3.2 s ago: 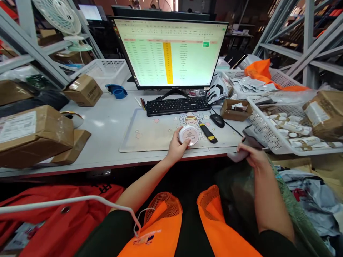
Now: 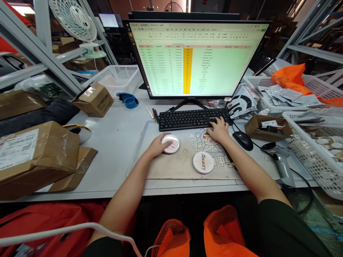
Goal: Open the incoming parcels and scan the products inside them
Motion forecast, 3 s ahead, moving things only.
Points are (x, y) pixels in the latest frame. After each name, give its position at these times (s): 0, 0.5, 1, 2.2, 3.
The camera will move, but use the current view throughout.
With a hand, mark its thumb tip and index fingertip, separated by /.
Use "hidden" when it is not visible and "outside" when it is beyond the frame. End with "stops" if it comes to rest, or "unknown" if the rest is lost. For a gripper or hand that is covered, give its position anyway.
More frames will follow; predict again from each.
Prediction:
round white cosmetic case: (170, 144) (172, 145) (172, 143) (231, 190) outside
left hand: (172, 141)/(170, 134) (174, 147)/(173, 134) (175, 146)/(171, 133) (235, 196)/(228, 168) unknown
right hand: (207, 128)/(210, 123) (219, 120)/(218, 116) (197, 173)/(207, 154) unknown

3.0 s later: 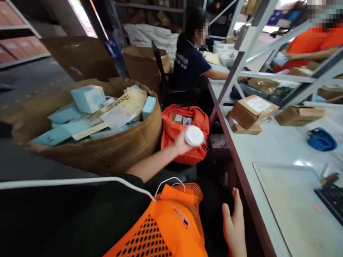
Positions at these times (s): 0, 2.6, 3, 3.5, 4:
taped brown cardboard parcel: (253, 112) hidden (280, 168) (282, 164) (286, 169)
black and yellow utility knife: outside outside outside outside (317, 248)

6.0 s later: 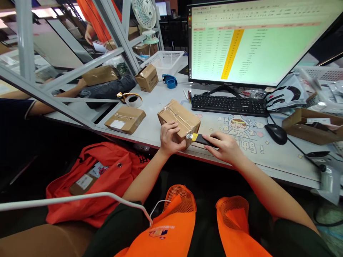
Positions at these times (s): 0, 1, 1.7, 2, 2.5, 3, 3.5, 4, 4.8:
taped brown cardboard parcel: (179, 123) (207, 134) (204, 134) (208, 136) (207, 137) (208, 134) (211, 135) (209, 136) (207, 135)
black and yellow utility knife: (204, 140) (216, 144) (230, 133) (267, 134) (257, 145) stops
left hand: (185, 138)/(179, 130) (202, 148)/(198, 139) (201, 147)/(197, 138) (202, 141)/(198, 133) (206, 127)/(215, 119) (202, 111)/(212, 111) (210, 107)/(207, 110) (215, 121)/(204, 119) (215, 138)/(215, 133)
right hand: (207, 145)/(203, 136) (218, 149)/(213, 139) (234, 138)/(232, 128) (264, 135)/(268, 130) (225, 127)/(228, 118) (226, 130)/(237, 122) (227, 142)/(237, 130) (204, 153)/(210, 145) (209, 162)/(209, 153)

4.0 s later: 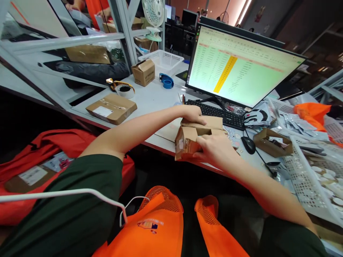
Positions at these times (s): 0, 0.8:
left hand: (206, 126)/(196, 123) (206, 139)/(205, 135)
right hand: (194, 152)/(200, 146) (197, 161)/(197, 153)

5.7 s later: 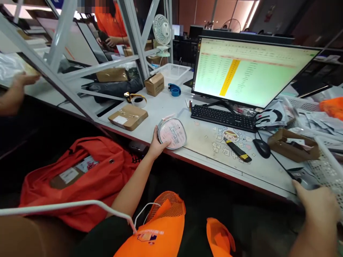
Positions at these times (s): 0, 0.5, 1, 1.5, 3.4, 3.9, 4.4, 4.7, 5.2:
clear round zip pouch: (172, 133) (223, 147) (210, 147) (208, 145) (209, 158) (198, 154) (196, 157) (198, 158) (173, 134)
beige adhesive bra cups: hidden hidden hidden hidden (209, 156) (198, 153) (198, 154) (206, 158) (227, 165)
left hand: (171, 141)/(156, 125) (209, 152)/(224, 142) (204, 154)/(216, 142) (199, 153)/(201, 136) (205, 176)/(207, 167) (193, 158)/(186, 140) (188, 162)/(180, 142) (188, 159)/(184, 144) (168, 129)/(166, 127)
right hand: (292, 180)/(307, 181) (232, 157)/(234, 154) (218, 152)/(218, 156) (225, 147)/(228, 154) unknown

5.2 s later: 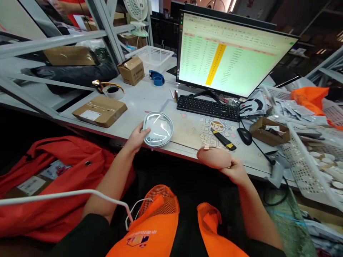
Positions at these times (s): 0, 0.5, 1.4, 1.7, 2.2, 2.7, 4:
clear round zip pouch: (158, 129) (163, 131) (163, 131) (163, 131) (163, 131) (163, 131) (170, 129)
beige adhesive bra cups: (214, 157) (196, 152) (196, 172) (196, 173) (197, 175) (198, 161) (192, 143)
left hand: (151, 124)/(149, 122) (198, 154)/(193, 142) (196, 164)/(190, 155) (192, 165)/(189, 154) (192, 158)/(189, 156) (182, 150)/(181, 146) (177, 144)/(171, 133)
right hand: (219, 167)/(217, 161) (196, 165)/(209, 145) (202, 167)/(201, 156) (212, 163)/(201, 153) (207, 169)/(197, 160) (203, 170)/(213, 156) (195, 140)/(202, 136)

